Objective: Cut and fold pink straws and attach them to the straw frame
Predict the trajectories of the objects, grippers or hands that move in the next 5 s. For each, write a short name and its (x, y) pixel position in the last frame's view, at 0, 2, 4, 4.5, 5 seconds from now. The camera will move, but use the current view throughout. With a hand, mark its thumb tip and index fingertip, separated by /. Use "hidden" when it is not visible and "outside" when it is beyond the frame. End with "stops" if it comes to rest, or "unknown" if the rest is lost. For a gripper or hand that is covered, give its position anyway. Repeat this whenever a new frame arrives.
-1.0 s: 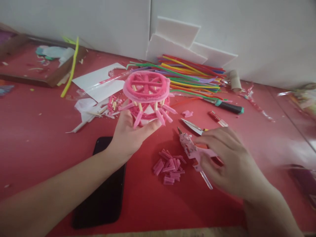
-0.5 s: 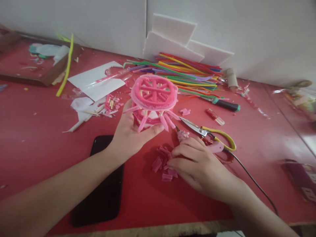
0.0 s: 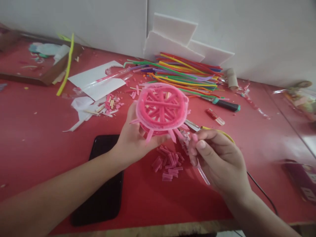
round pink straw frame: (161, 110) hidden hidden hidden (183, 131)
short folded pink straw piece: (195, 138) (186, 154) (182, 160) stops
right hand: (197, 141)/(197, 143) (189, 145)/(188, 152) (188, 152)/(193, 150) (185, 150)/(195, 155) (185, 150)/(199, 154)

